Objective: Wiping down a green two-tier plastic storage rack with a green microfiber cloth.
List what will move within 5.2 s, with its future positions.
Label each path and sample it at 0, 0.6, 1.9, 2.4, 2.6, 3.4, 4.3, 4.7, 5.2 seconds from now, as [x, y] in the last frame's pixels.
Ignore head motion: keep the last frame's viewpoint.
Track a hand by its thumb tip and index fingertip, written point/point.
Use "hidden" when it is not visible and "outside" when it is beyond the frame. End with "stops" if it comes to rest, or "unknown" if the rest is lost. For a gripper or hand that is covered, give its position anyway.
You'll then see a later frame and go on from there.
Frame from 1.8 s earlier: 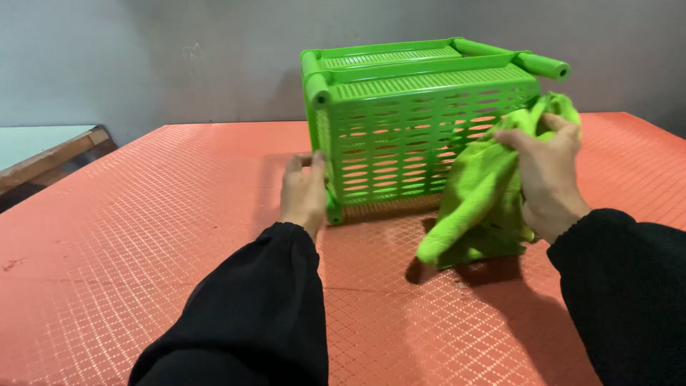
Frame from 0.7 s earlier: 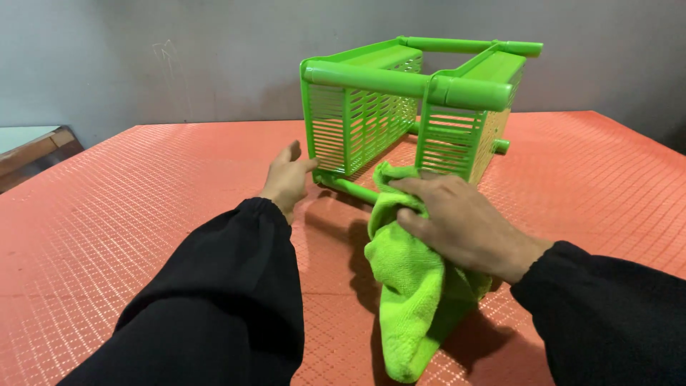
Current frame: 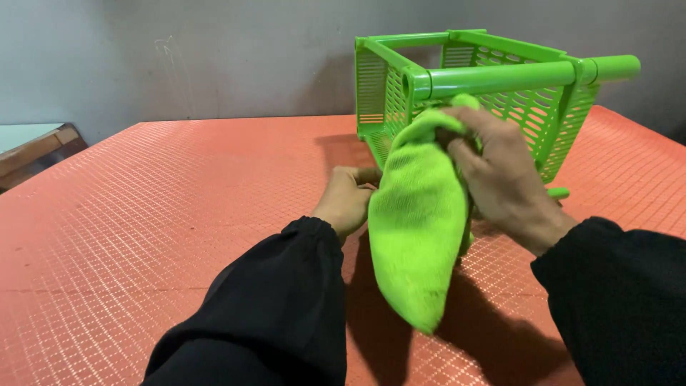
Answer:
green two-tier plastic rack: [474, 120] [470, 117] [468, 117] [466, 118] [473, 119] [430, 119] [443, 120] [434, 118] [417, 120]
green microfiber cloth: [420, 212] [464, 216] [441, 236] [418, 232] [423, 233] [509, 219] [487, 243] [543, 225] [459, 205]
left hand: [395, 189]/[397, 185] [400, 197]/[400, 175] [373, 208]/[374, 192] [363, 216]/[377, 197] [384, 222]/[400, 206] [363, 212]/[354, 193] [418, 227]/[423, 216] [312, 155]/[294, 148] [314, 139]/[322, 154]
right hand: [450, 138]/[431, 120] [455, 147]/[465, 129] [404, 199]/[386, 184] [401, 188]/[411, 160] [393, 180]/[408, 152] [496, 156]/[535, 135] [469, 180]/[478, 156] [529, 166]/[523, 172] [467, 163]/[495, 130]

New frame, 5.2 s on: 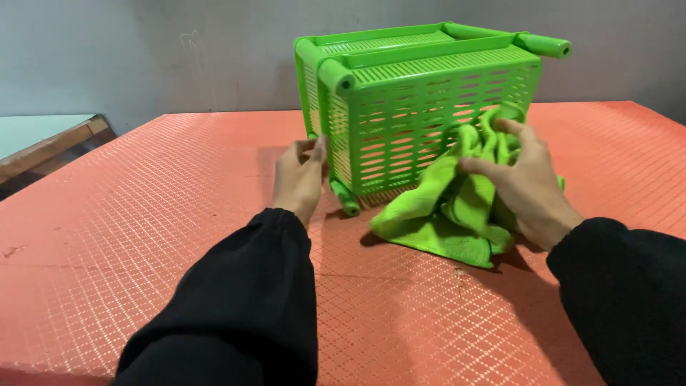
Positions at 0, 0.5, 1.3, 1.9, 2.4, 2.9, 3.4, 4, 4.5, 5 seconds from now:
green two-tier plastic rack: [418, 113] [425, 110] [427, 109] [429, 110] [432, 104] [428, 114] [447, 100] [479, 106] [469, 104] [400, 112]
green microfiber cloth: [461, 198] [443, 223] [456, 249] [462, 253] [423, 218] [444, 229] [505, 182] [458, 215] [435, 202] [512, 193]
left hand: [314, 134]/[324, 149] [366, 167]/[366, 150] [320, 147]/[302, 135] [416, 187]/[419, 175] [392, 180]/[408, 190] [404, 196]/[418, 184] [329, 169]/[313, 148] [382, 177]/[392, 171] [376, 216]/[403, 195] [290, 161]/[269, 146]
right hand: [469, 155]/[498, 121] [436, 177]/[441, 138] [470, 195]/[458, 179] [461, 194]/[455, 185] [436, 143]/[450, 130] [441, 153]/[454, 139] [536, 141]/[576, 123] [453, 177]/[450, 174] [401, 173]/[404, 163] [485, 173]/[471, 162]

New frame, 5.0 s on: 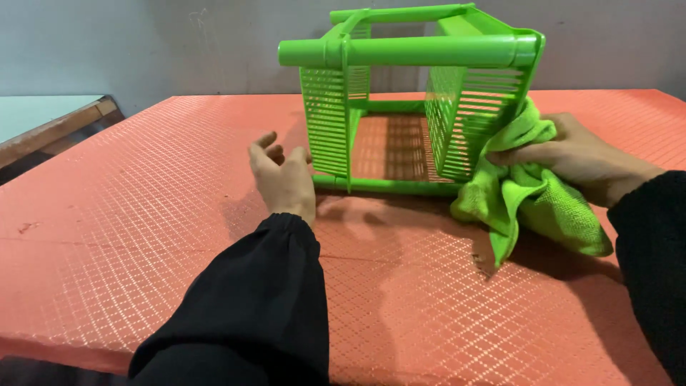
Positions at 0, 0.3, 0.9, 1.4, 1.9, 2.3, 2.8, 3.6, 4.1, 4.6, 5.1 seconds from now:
green two-tier plastic rack: [409, 102] [400, 101] [423, 104] [424, 100] [406, 104] [413, 103] [429, 98] [422, 105] [426, 103] [430, 102] [418, 103]
green microfiber cloth: [525, 184] [513, 126] [482, 197] [473, 191] [547, 188] [520, 167] [442, 173] [542, 163] [546, 156] [528, 186] [492, 90]
left hand: [297, 153]/[274, 137] [319, 166]/[310, 152] [388, 203]/[388, 194] [412, 211]/[423, 203] [309, 158]/[304, 142] [300, 129]/[284, 129] [352, 145]/[358, 142] [334, 119]/[317, 104] [329, 135]/[332, 127] [357, 150]/[355, 143] [360, 187]/[367, 168]
right hand: [497, 164]/[482, 154] [501, 104]/[545, 66] [488, 206]/[443, 172] [472, 175]/[479, 151] [538, 146]/[520, 150] [543, 127]/[529, 134] [419, 159]/[432, 112] [583, 135]/[603, 122] [500, 163]/[568, 111] [502, 170]/[529, 122] [464, 118]/[510, 55]

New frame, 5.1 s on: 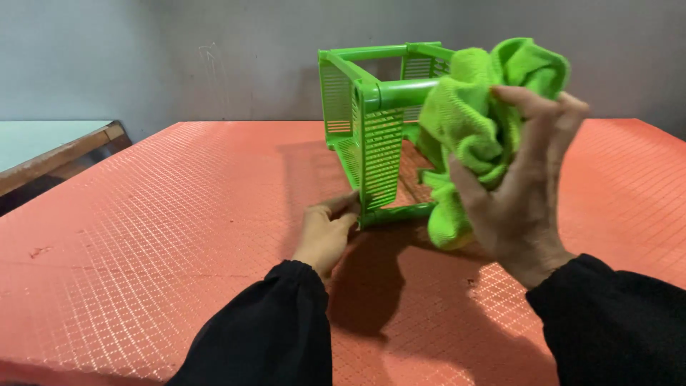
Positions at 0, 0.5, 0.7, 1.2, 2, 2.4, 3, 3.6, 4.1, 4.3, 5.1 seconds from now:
green two-tier plastic rack: [413, 131] [424, 132] [425, 135] [433, 136] [437, 129] [420, 133] [402, 130] [406, 132] [388, 140] [418, 150] [411, 117]
green microfiber cloth: [480, 129] [458, 194] [473, 189] [594, 165] [418, 181] [446, 222] [548, 198] [437, 221] [490, 232] [562, 221] [425, 207]
left hand: [355, 211]/[363, 193] [376, 224]/[392, 199] [403, 242]/[423, 214] [319, 194]/[311, 177] [370, 226]/[382, 215] [351, 209]/[350, 194] [324, 219]/[311, 195] [380, 229]/[386, 216] [385, 230]/[399, 224] [275, 174]/[269, 171] [359, 180]/[372, 158]
right hand: [455, 153]/[497, 98] [445, 189]/[463, 153] [427, 195]/[488, 134] [548, 164]/[621, 125] [420, 142]/[435, 107] [412, 195]/[435, 144] [503, 208]/[475, 163] [447, 219]/[442, 171] [499, 210]/[493, 205] [552, 178]/[553, 168] [399, 252]/[376, 188]

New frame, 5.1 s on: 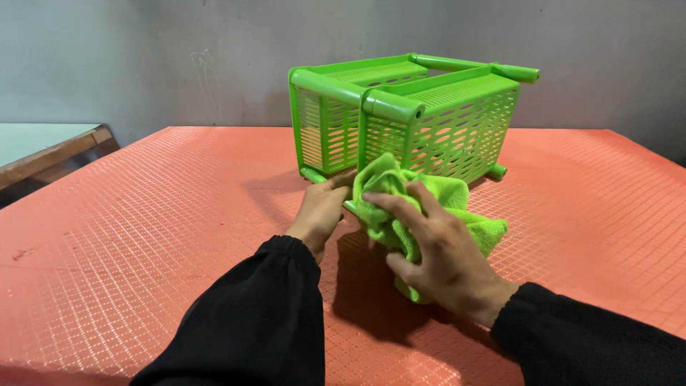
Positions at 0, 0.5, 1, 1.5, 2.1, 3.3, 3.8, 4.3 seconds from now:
green two-tier plastic rack: [405, 129] [399, 139] [389, 145] [436, 147] [442, 139] [436, 154] [436, 156] [434, 149]
green microfiber cloth: [416, 214] [474, 223] [494, 253] [460, 229] [465, 201] [498, 168] [441, 185] [414, 192]
left hand: [354, 187]/[367, 167] [371, 194]/[381, 189] [316, 174]/[302, 147] [407, 199]/[407, 194] [397, 221]/[414, 197] [332, 221]/[329, 205] [348, 230]/[337, 201] [350, 240]/[349, 224]
right hand: [391, 258]/[369, 196] [438, 259]/[411, 217] [473, 258]/[461, 221] [437, 209]/[452, 165] [436, 179]/[496, 146] [494, 140]/[514, 109] [420, 235]/[412, 167] [403, 221]/[401, 189]

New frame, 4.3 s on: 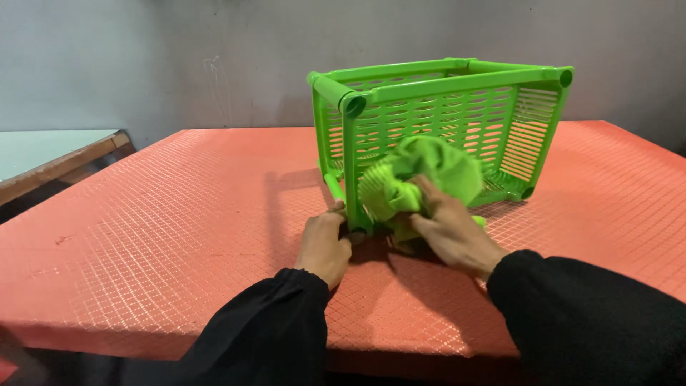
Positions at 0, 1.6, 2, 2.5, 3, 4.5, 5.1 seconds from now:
green two-tier plastic rack: [437, 145] [382, 119] [390, 127] [370, 127] [417, 123] [454, 126] [467, 129]
green microfiber cloth: [418, 188] [506, 188] [530, 199] [471, 228] [463, 196] [485, 211] [451, 192]
left hand: [356, 236]/[354, 221] [230, 4]/[266, 71] [243, 34]/[255, 80] [306, 173]/[282, 168] [361, 198]/[341, 182] [371, 228]/[337, 203] [355, 233]/[349, 211]
right hand: [408, 217]/[405, 185] [668, 114]/outside [549, 119]/[575, 68] [510, 225]/[499, 181] [438, 209]/[449, 124] [475, 191]/[465, 178] [401, 150]/[394, 129]

